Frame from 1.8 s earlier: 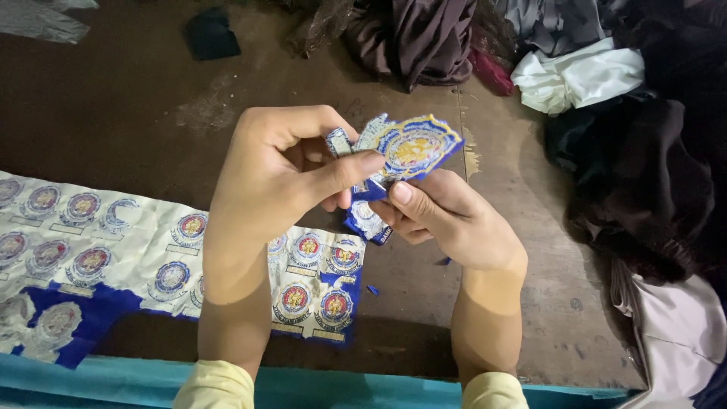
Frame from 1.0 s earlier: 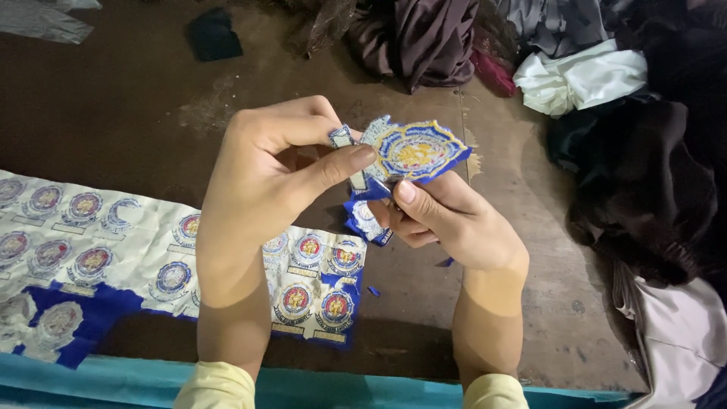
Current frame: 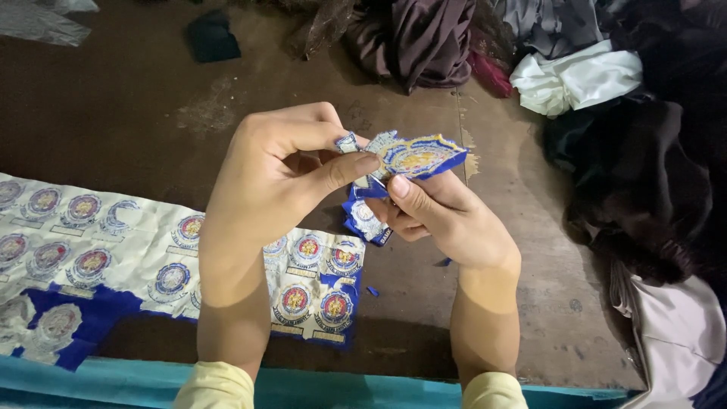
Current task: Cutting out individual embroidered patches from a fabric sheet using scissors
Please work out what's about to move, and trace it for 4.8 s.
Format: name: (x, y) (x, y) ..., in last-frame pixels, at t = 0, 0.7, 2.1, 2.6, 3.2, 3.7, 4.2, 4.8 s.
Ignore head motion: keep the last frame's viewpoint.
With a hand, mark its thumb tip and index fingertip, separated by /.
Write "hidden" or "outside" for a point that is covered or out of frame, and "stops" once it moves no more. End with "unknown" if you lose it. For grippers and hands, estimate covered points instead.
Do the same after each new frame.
blue and gold embroidered patch: (409, 158) (406, 116) (427, 132) (427, 135) (427, 138) (429, 135) (428, 117) (427, 119)
small thread snip scissors: (379, 185) (399, 196) (399, 171) (397, 176) (399, 169) (399, 168) (401, 164) (407, 166)
left hand: (377, 159)/(347, 179) (373, 127)/(348, 151) (392, 137)/(372, 141) (390, 140)/(372, 141) (394, 140)/(370, 154) (394, 137)/(375, 140) (395, 137)/(375, 128) (392, 139)/(372, 131)
right hand: (393, 182)/(373, 198) (418, 194)/(387, 231) (415, 169)/(403, 213) (414, 171)/(385, 210) (413, 165)/(406, 213) (412, 166)/(412, 213) (417, 166)/(409, 208) (421, 167)/(404, 206)

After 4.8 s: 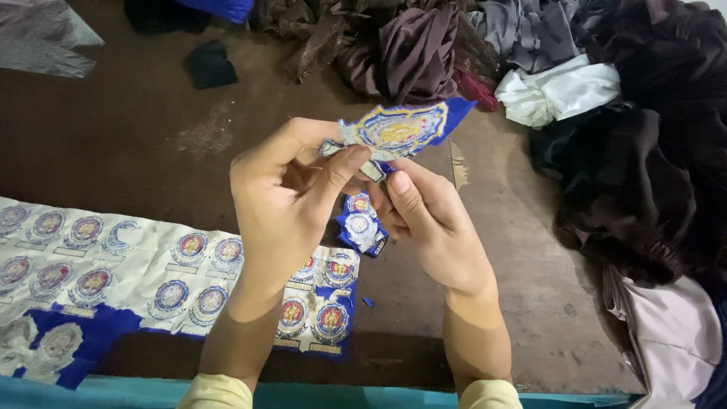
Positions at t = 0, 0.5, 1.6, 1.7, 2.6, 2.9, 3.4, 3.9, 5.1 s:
blue and gold embroidered patch: (398, 133) (395, 139) (401, 154) (388, 157) (336, 173) (342, 177) (339, 174) (341, 177) (367, 211)
small thread snip scissors: (384, 176) (383, 175) (468, 173) (470, 169) (403, 193) (406, 195) (415, 186) (405, 197) (408, 177)
left hand: (366, 152)/(349, 145) (366, 153)/(352, 147) (376, 161)/(378, 158) (371, 166)/(382, 162) (364, 148)/(370, 161) (378, 159)/(374, 162) (365, 150)/(373, 163) (403, 197)/(380, 166) (363, 236)/(363, 228)
right hand: (395, 176)/(384, 213) (400, 177)/(382, 213) (428, 159)/(417, 153) (430, 154)/(424, 158) (415, 192)/(396, 194) (417, 191)/(393, 198) (429, 181)/(407, 205) (420, 191)/(397, 204) (378, 182)/(390, 189)

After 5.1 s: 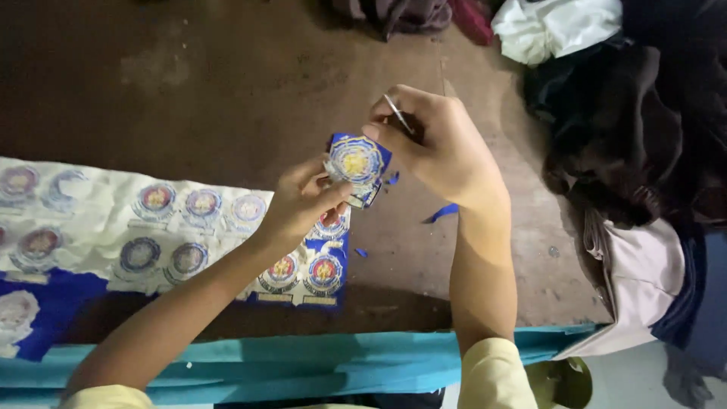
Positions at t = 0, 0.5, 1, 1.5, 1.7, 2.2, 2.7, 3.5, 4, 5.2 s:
blue and gold embroidered patch: (354, 161) (343, 179) (320, 177) (325, 198) (319, 202) (306, 198) stops
small thread snip scissors: (401, 118) (390, 153) (345, 196) (372, 207) (369, 210) (335, 205) (335, 212) stops
left hand: (351, 189)/(351, 181) (349, 197)/(343, 180) (324, 194)/(314, 180) (329, 211)/(327, 204) (332, 208)/(329, 210) (323, 202)/(319, 206) (326, 202)/(315, 220) (324, 208)/(318, 217) stops
right hand: (367, 126)/(381, 133) (377, 150)/(367, 151) (347, 202)/(336, 209) (347, 201)/(348, 208) (341, 208)/(344, 210) (339, 207)/(330, 218) (340, 211)/(332, 229) (340, 210)/(334, 228) (339, 212)/(333, 231) (340, 212)/(335, 235)

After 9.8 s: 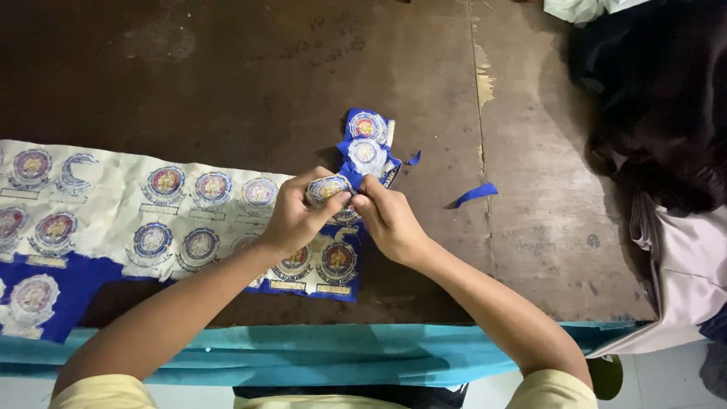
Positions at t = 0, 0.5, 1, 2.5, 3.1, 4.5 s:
blue and gold embroidered patch: (329, 189) (332, 189) (335, 194) (331, 204) (319, 192) (331, 203)
small thread snip scissors: (353, 195) hidden hidden hidden (380, 174) hidden
left hand: (348, 196)/(342, 200) (343, 195)/(346, 198) (349, 197)/(344, 201) (346, 199)/(352, 196) (328, 186)/(331, 185) (343, 195)/(349, 197)
right hand: (357, 196)/(360, 208) (363, 197)/(361, 210) (364, 196)/(364, 211) (361, 198)/(351, 203) (366, 180)/(370, 180) (358, 192)/(353, 216)

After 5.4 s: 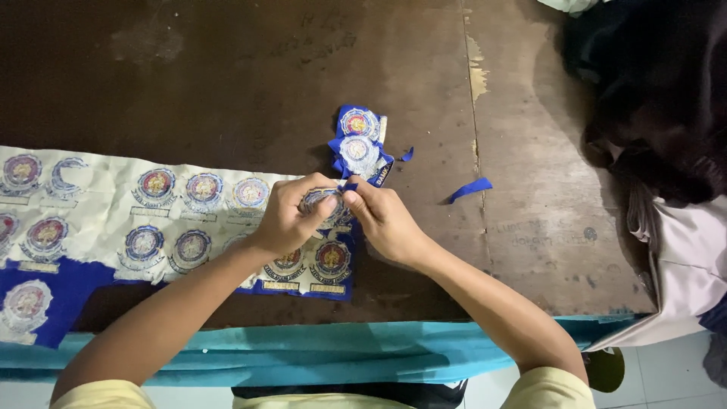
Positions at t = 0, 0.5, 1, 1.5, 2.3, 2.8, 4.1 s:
blue and gold embroidered patch: (321, 203) (326, 205) (324, 196) (315, 179) (321, 179) stops
small thread snip scissors: hidden hidden (387, 199) (347, 181) stops
left hand: (341, 193)/(342, 197) (342, 193)/(344, 204) (331, 192)/(336, 197) (326, 183)/(320, 171) (332, 182)/(323, 174) (333, 187)/(326, 175) (334, 186)/(329, 177)
right hand: (349, 190)/(353, 211) (349, 191)/(348, 209) (400, 158)/(381, 179) (351, 181)/(344, 188) (350, 186)/(348, 195) stops

